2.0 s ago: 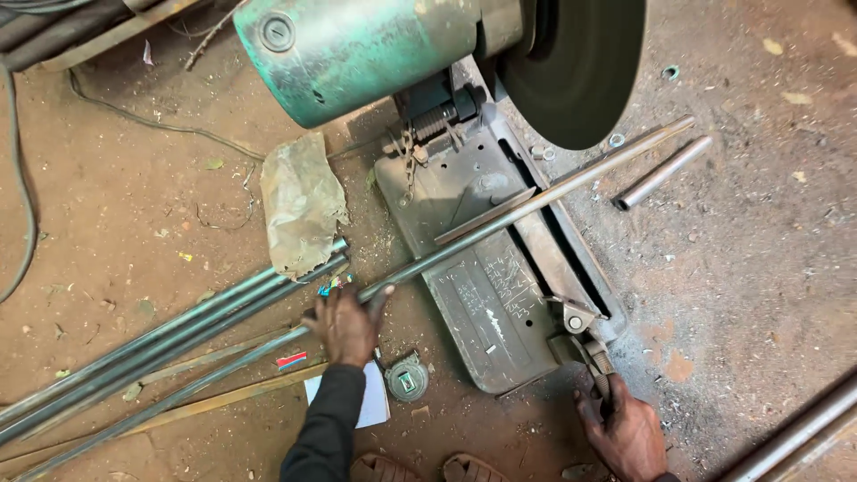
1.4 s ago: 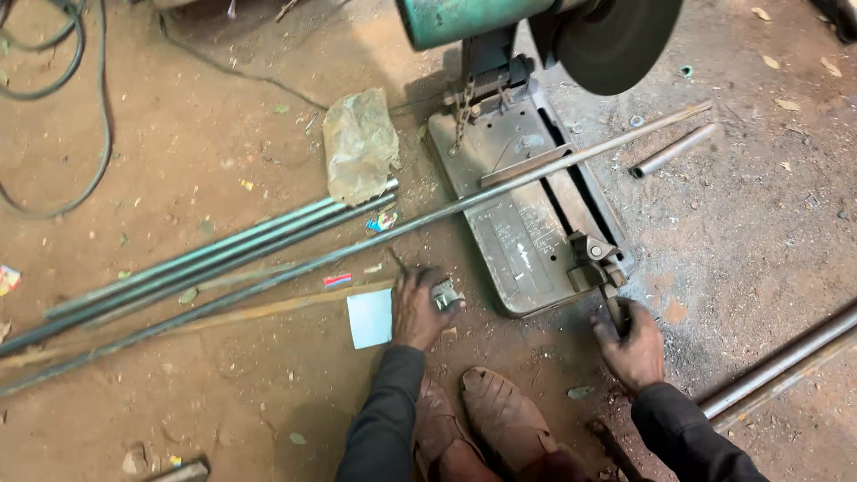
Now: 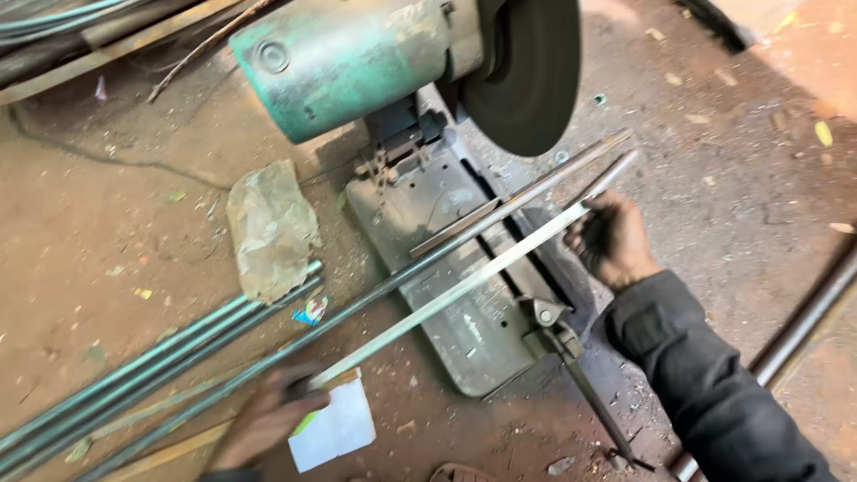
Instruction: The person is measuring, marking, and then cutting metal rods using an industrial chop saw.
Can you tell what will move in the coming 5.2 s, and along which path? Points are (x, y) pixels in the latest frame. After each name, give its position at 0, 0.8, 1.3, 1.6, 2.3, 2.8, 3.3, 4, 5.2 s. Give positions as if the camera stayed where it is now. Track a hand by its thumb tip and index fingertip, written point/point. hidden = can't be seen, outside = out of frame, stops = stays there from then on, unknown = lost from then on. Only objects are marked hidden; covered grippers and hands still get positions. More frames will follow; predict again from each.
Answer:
round tape measure: (303, 399) (291, 378) (298, 383) (312, 370) (310, 358) (307, 359) (304, 361) (298, 366) (303, 371)
small white chalk piece: (471, 352) (471, 352) (471, 352) (471, 352) (468, 342) (376, 310) (333, 317) (323, 320) (453, 347)
left hand: (325, 400)/(314, 372) (297, 357)/(294, 350) (303, 360)/(298, 352) (311, 338)/(300, 334) (308, 328)/(302, 320) (308, 326)/(306, 323) (311, 326)/(308, 320) (312, 327)/(310, 323) (324, 331)/(320, 328)
right hand: (592, 201)/(591, 206) (560, 175)/(554, 189) (553, 179)/(549, 194) (549, 187)/(554, 199) (478, 350)/(470, 335) (387, 313)/(386, 301) (349, 316)/(349, 310) (347, 318)/(351, 310) (479, 352)/(484, 333)

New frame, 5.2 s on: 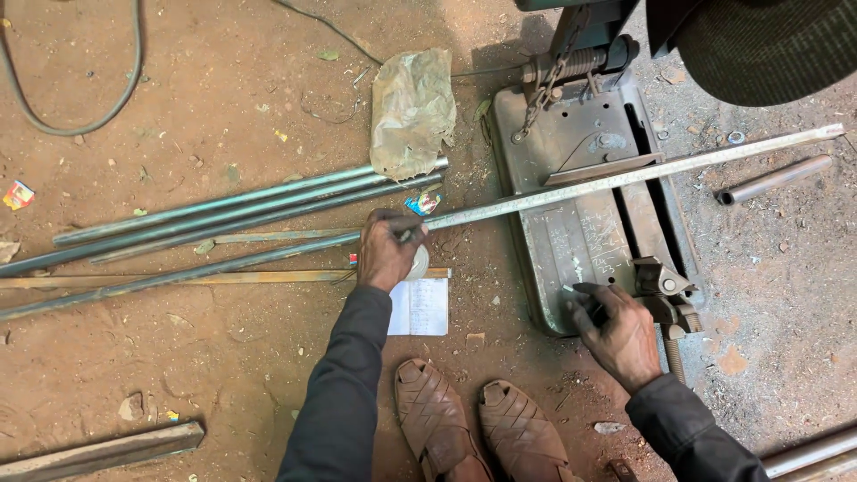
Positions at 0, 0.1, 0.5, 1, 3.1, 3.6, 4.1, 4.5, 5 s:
round tape measure: (415, 260) (423, 276) (464, 315) (489, 289) stops
long steel rod: (428, 225) (428, 225) (428, 225) (428, 225) (492, 205) (491, 197) (490, 205) (486, 198) (490, 196)
small white chalk piece: (569, 288) (567, 287) (587, 282) stops
chop saw with green motor: (649, 13) (649, 13) (649, 13) (649, 13) hidden outside (707, 91) (705, 103) (695, 111)
left hand: (424, 234)/(420, 231) (433, 249)/(429, 242) (488, 283)/(478, 281) (456, 259)/(433, 245) (533, 196)/(497, 189) (517, 195)/(486, 184) (494, 211)/(457, 212) (489, 209)/(459, 204) (492, 208)/(459, 201)
right hand: (573, 306)/(582, 290) (573, 315)/(577, 297) (578, 322)/(578, 304) (572, 321)/(579, 310) unknown

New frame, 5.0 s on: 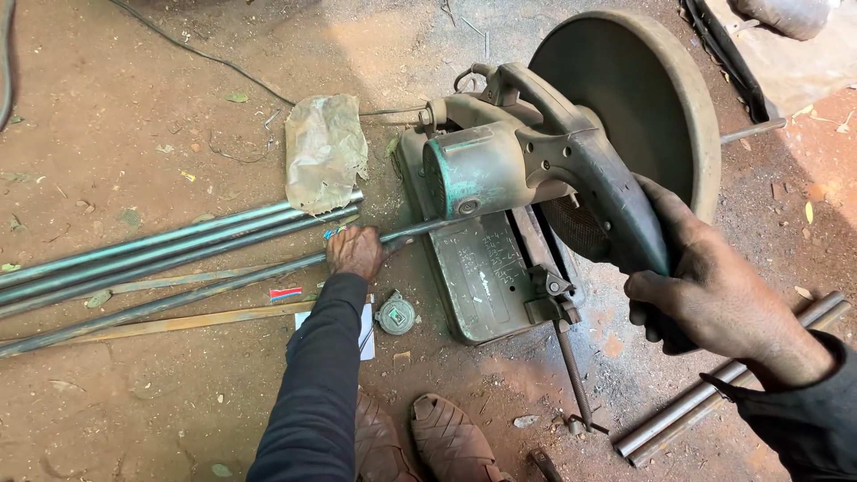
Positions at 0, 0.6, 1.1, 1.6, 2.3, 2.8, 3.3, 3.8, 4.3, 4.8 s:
left hand: (402, 244)/(371, 240) (418, 243)/(375, 247) (419, 241)/(376, 242) (422, 242)/(377, 244) (419, 241)/(377, 248) (419, 239)/(376, 246) (419, 238)/(375, 245) (418, 240)/(374, 244) stops
right hand: (625, 284)/(642, 184) (615, 277)/(643, 184) (606, 284)/(656, 182) (646, 266)/(663, 163) (636, 265)/(647, 163) (629, 277)/(642, 174) (631, 282)/(649, 184) (618, 278)/(640, 186) (615, 282)/(632, 189) (615, 287)/(632, 196)

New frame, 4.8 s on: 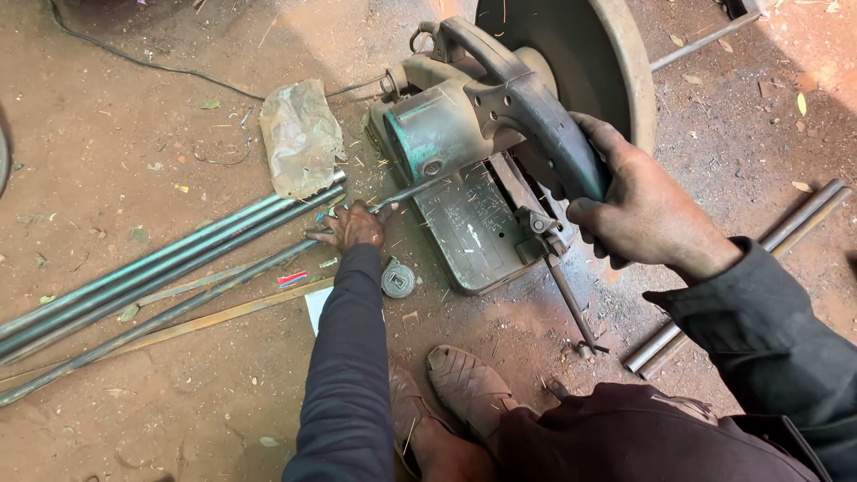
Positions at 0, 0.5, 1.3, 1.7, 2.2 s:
chop saw with green motor: (495, 114) (499, 117) (492, 126) (494, 129) (490, 136)
right hand: (563, 210)/(570, 116) (567, 218)/(567, 128) (557, 229)/(560, 139) (560, 230)/(563, 141) (557, 241)/(560, 153)

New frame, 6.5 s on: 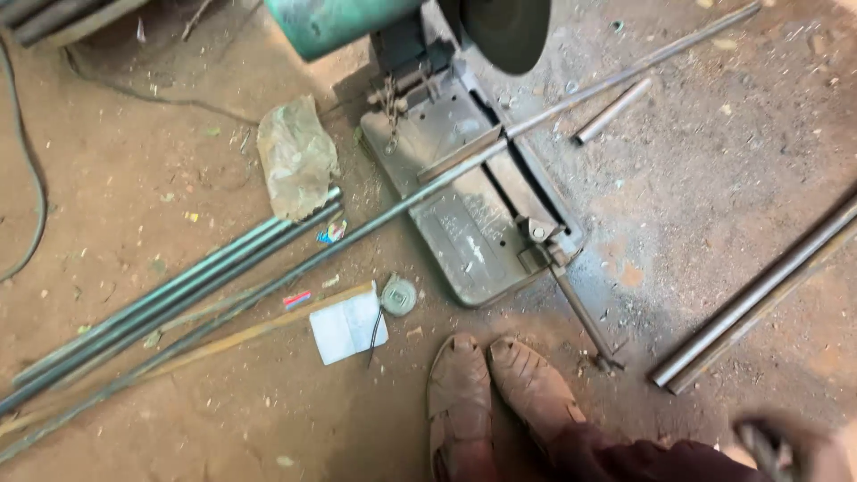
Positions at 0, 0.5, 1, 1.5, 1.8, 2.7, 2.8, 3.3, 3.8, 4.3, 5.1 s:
long steel rod: (268, 291) (268, 271) (329, 232) (356, 226) (368, 229) (359, 238) (357, 239) (373, 226) (391, 211) (334, 250) (320, 240)
medium-length steel rod piece: (632, 68) (601, 54) (664, 98) outside (837, 305) (807, 279) (804, 278) (835, 250) (853, 234) (816, 151) (816, 151)
left hand: (316, 470)/(296, 447) (355, 272)/(311, 224) (356, 275)/(320, 220) (372, 277)/(332, 223) (363, 290)/(323, 236) (365, 294)/(320, 238) (364, 298)/(319, 242) unknown
right hand: (725, 354)/(722, 359) (518, 95)/(536, 84) (640, 139)/(660, 133) (852, 272)/(829, 282) (785, 340)/(786, 358) (736, 331)/(749, 337) (733, 332)/(746, 339) (738, 311)/(762, 310) (749, 314)/(772, 310) (747, 270)/(759, 268) (497, 295)/(495, 284)

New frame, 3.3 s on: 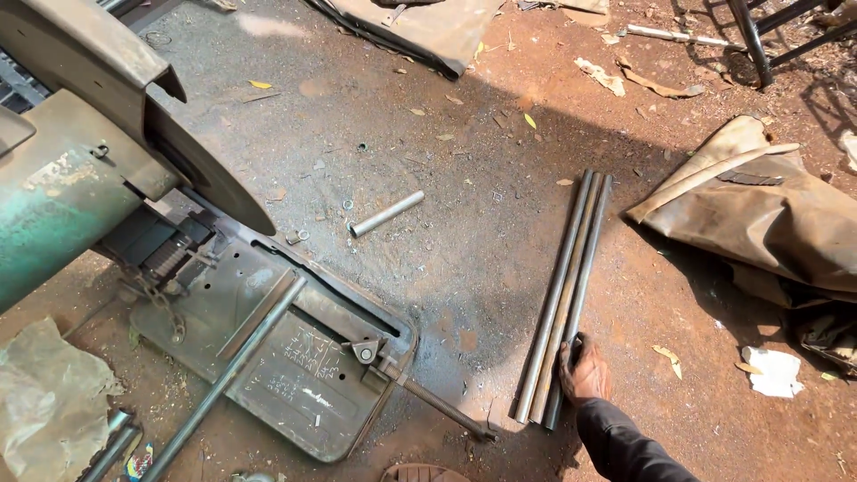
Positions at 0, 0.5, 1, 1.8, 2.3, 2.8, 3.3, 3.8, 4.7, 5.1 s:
round tape measure: (254, 478) (254, 478) (254, 478) (254, 478) outside (278, 473) outside outside outside outside
long steel rod: (176, 465) (192, 438) outside outside (93, 439) stops
medium-length steel rod piece: (580, 301) (578, 297) (500, 290) stops
right hand: (566, 344)/(581, 333) (574, 343)/(586, 331) (551, 315)/(558, 309) outside/(341, 472) (321, 473)/(314, 463) outside/(280, 462) (426, 188)/(418, 193) (342, 249)/(345, 263) (336, 249)/(339, 263) (303, 414)/(304, 413)

